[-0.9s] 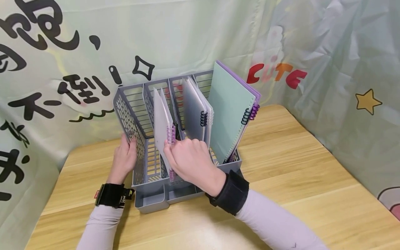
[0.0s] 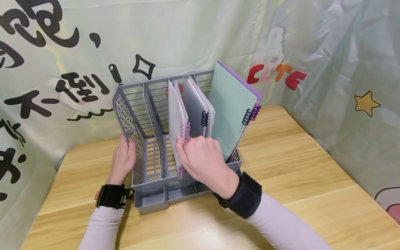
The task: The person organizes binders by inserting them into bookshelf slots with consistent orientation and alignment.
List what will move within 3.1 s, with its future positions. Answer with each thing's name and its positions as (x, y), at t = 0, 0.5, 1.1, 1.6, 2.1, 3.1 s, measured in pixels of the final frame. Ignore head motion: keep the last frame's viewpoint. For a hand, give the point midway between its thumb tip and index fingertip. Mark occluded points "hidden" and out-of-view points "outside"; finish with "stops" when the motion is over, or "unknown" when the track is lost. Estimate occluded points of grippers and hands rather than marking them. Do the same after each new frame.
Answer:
small pink spiral binders: (179, 124) (169, 122) (161, 124) (161, 124) (167, 125) hidden
right hand: (189, 151) (177, 147) (169, 146) (169, 145) (173, 148) unknown

